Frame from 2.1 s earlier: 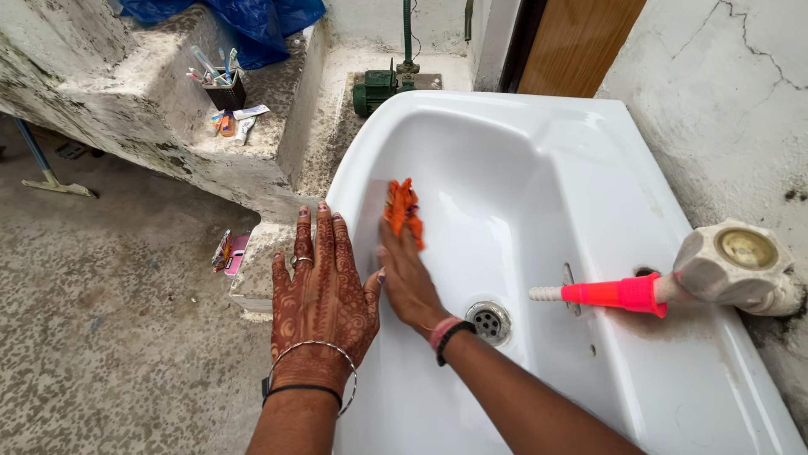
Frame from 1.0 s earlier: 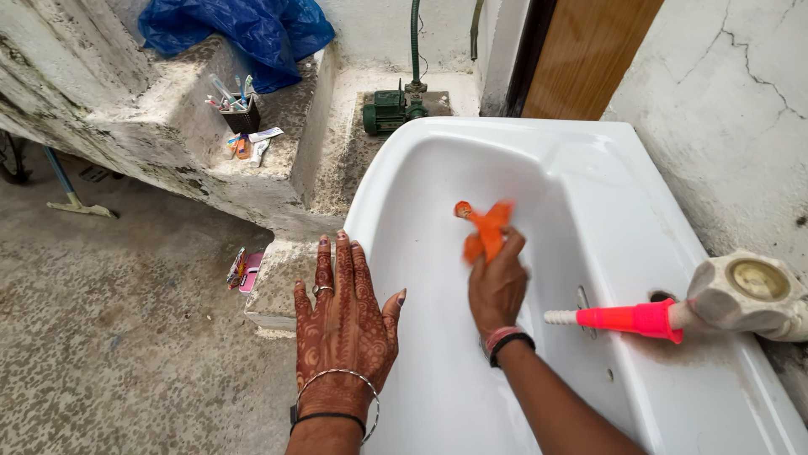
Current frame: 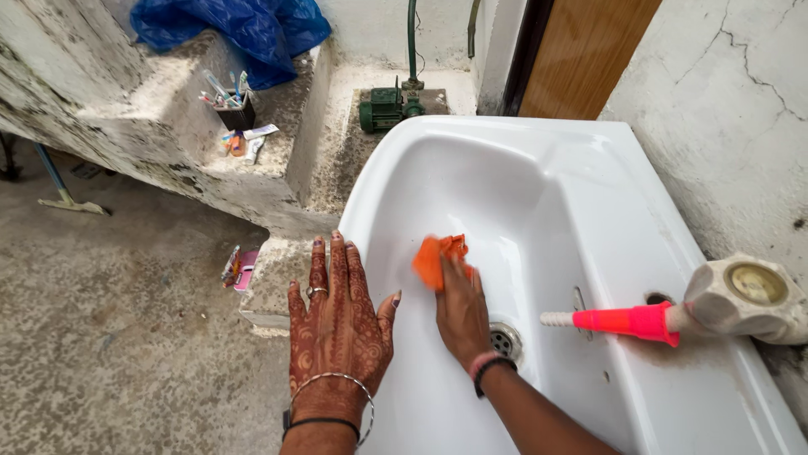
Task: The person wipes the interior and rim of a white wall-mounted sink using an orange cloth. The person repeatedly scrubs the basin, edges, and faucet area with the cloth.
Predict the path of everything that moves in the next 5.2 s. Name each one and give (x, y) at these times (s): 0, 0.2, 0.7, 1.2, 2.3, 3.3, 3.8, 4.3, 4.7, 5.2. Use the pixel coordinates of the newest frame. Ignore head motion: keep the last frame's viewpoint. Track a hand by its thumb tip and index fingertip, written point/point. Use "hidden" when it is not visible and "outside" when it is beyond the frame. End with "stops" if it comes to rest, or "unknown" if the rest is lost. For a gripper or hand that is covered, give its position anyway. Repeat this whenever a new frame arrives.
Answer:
orange cloth: (441, 259) (439, 235) (432, 258) (462, 250) (450, 281) (383, 280) (390, 294) (375, 325) (355, 229) (341, 441)
right hand: (447, 284)/(446, 248) (450, 244)/(447, 237) (426, 277)/(453, 254) (428, 274)/(452, 237) (422, 324)/(433, 279) (398, 254)/(383, 254) (375, 298)/(387, 276) (375, 380)/(366, 342) (317, 278)/(327, 226) outside/(344, 428)

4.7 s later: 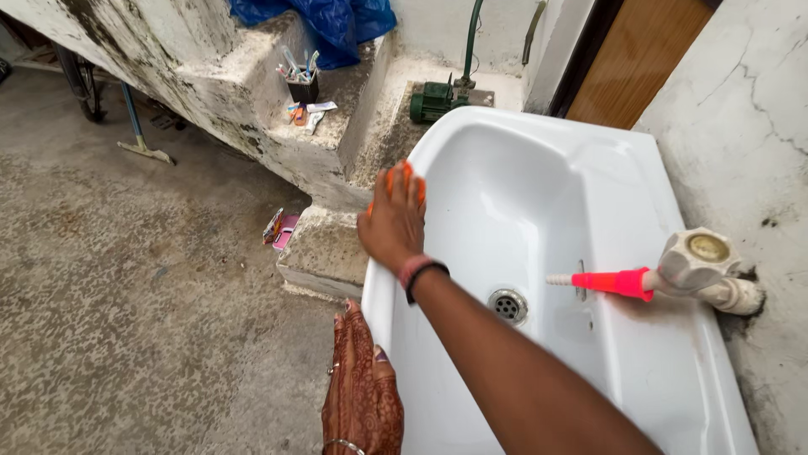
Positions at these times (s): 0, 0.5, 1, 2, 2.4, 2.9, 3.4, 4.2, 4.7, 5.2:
orange cloth: (401, 185) (373, 329) (357, 263) outside outside (662, 382) (656, 373) (685, 411) (655, 363) outside
left hand: (373, 355)/(344, 311) (366, 354)/(333, 314) (344, 341)/(326, 310) (425, 451)/(395, 386) (414, 453)/(395, 387) (435, 430)/(393, 360) (430, 405)/(383, 338) (426, 386)/(382, 321) (416, 388)/(382, 325) (406, 378)/(383, 324)
right hand: (365, 218)/(379, 179) (382, 386)/(376, 322) (348, 280)/(370, 237) outside outside (600, 411)/(655, 363) (614, 414)/(651, 367) (612, 439)/(680, 394) (613, 410)/(637, 358) outside/(412, 454)

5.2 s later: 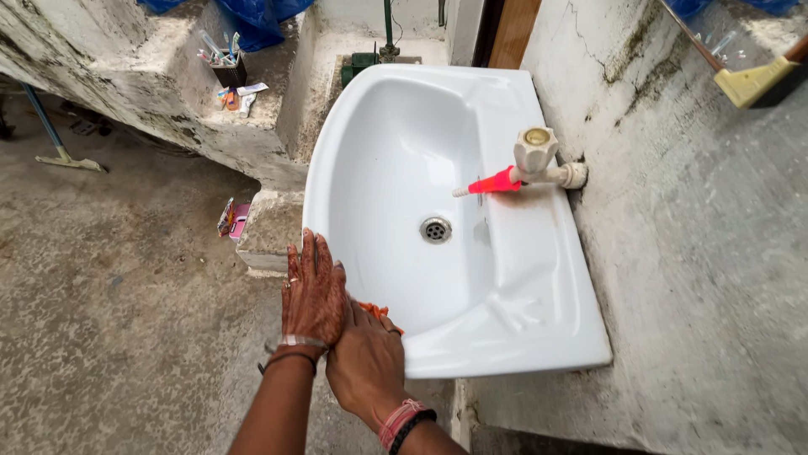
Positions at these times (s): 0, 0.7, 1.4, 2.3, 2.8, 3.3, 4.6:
orange cloth: (377, 315) (497, 306) (494, 297) (513, 280) (520, 261) (524, 230) (435, 341)
left hand: (338, 267)/(316, 234) (356, 278)/(329, 239) (427, 313)/(405, 271) (532, 321)/(529, 274) (529, 288)/(526, 241) (536, 253)/(523, 211) (420, 363)/(444, 335)
right hand: (344, 348)/(345, 308) (482, 348)/(477, 307) (497, 340)/(513, 294) (553, 342)/(562, 296) (547, 305)/(563, 259) (531, 289)/(572, 251) (520, 296)/(551, 260)

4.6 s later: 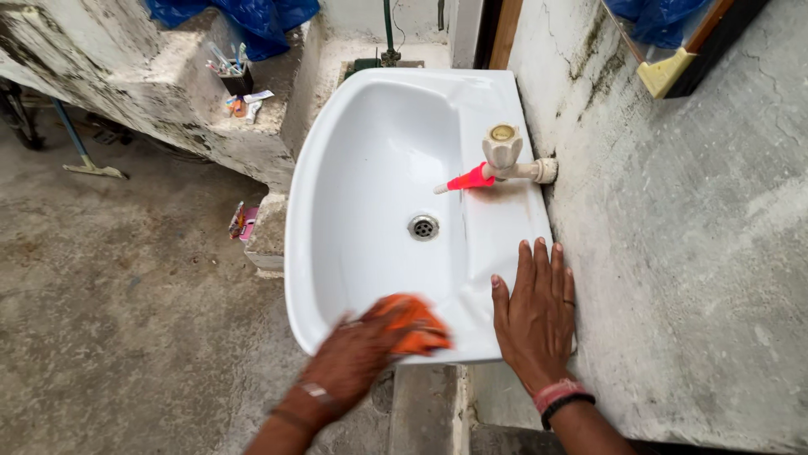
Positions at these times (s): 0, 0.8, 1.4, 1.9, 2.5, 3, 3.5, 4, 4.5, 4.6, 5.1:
orange cloth: (410, 325) (312, 221) (304, 193) (488, 122) (550, 145) (545, 150) (546, 111) (490, 84) (519, 120) (520, 118) (494, 112)
left hand: (394, 345)/(420, 319) (320, 247)/(305, 206) (328, 210)/(329, 180) (470, 139)/(482, 95) (541, 135)/(545, 124) (540, 135)/(540, 124) (526, 104)/(533, 93) (477, 82)/(482, 86) (501, 133)/(506, 100) (502, 125)/(508, 103) (473, 112)/(475, 93)
right hand: (493, 282)/(525, 247) (410, 317)/(431, 278) (406, 306)/(425, 265) (417, 315)/(426, 281) (425, 296)/(424, 281) (429, 275)/(431, 259) (505, 193)/(516, 171) (505, 178)/(519, 161) (501, 138)/(508, 126) (513, 131)/(516, 120) (490, 96)/(494, 90)

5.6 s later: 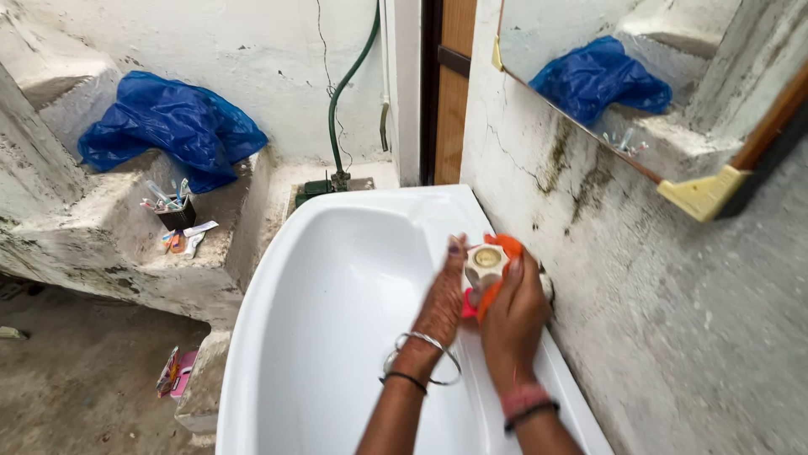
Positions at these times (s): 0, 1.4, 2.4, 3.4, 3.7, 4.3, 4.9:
orange cloth: (502, 259) (491, 230) (405, 241) (444, 296) (444, 302) (432, 297) (444, 303)
left hand: (453, 246)/(460, 235) (423, 244)/(449, 237) (410, 246)/(411, 250) (452, 315)/(444, 302) (442, 322)/(439, 311) (439, 319)/(437, 307) (452, 323)/(447, 311)
right hand: (515, 259)/(502, 245) (496, 216)/(477, 223) (537, 248)/(525, 222) (498, 270)/(492, 245) (499, 270)/(495, 243) (476, 286)/(508, 251) (479, 287)/(508, 257)

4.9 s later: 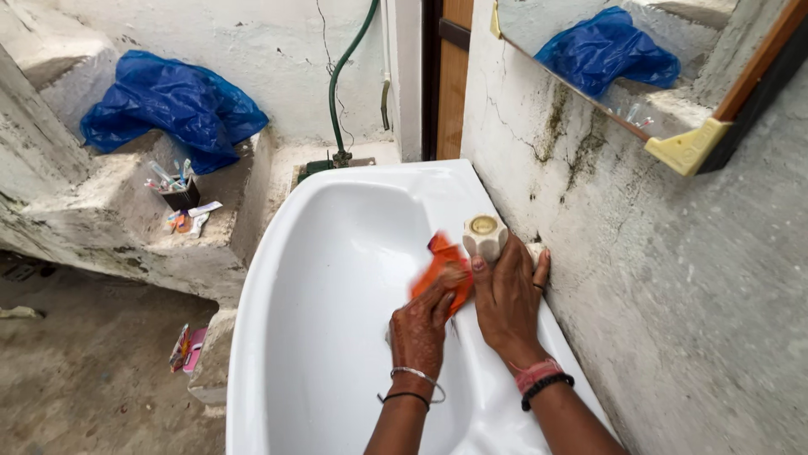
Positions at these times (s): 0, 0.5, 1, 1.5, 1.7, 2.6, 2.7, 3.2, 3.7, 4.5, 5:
orange cloth: (442, 276) (432, 293) (398, 298) (416, 312) (434, 302) (438, 288) (429, 288) (417, 301) (365, 286) (301, 232) (319, 345)
pink tap nozzle: (462, 286) (458, 282) (416, 276) (441, 294) (459, 285) (462, 278) (459, 281) stops
left hand: (449, 295)/(445, 284) (441, 315)/(431, 292) (398, 311)/(393, 308) (405, 311)/(407, 309) (427, 306)/(426, 299) (444, 311)/(435, 305) (439, 314)/(432, 313) (417, 311)/(414, 310) (359, 273)/(360, 272) (250, 245)/(268, 241) (232, 248)/(253, 239)
right hand: (476, 259)/(504, 231) (476, 259)/(499, 233) (479, 260)/(504, 236) (508, 266)/(512, 239) (507, 264)/(510, 239) (493, 258)/(503, 240) (493, 259)/(501, 243) (499, 261)/(509, 236) (373, 278)/(375, 264) (282, 236)/(302, 210) (306, 317)/(322, 298)

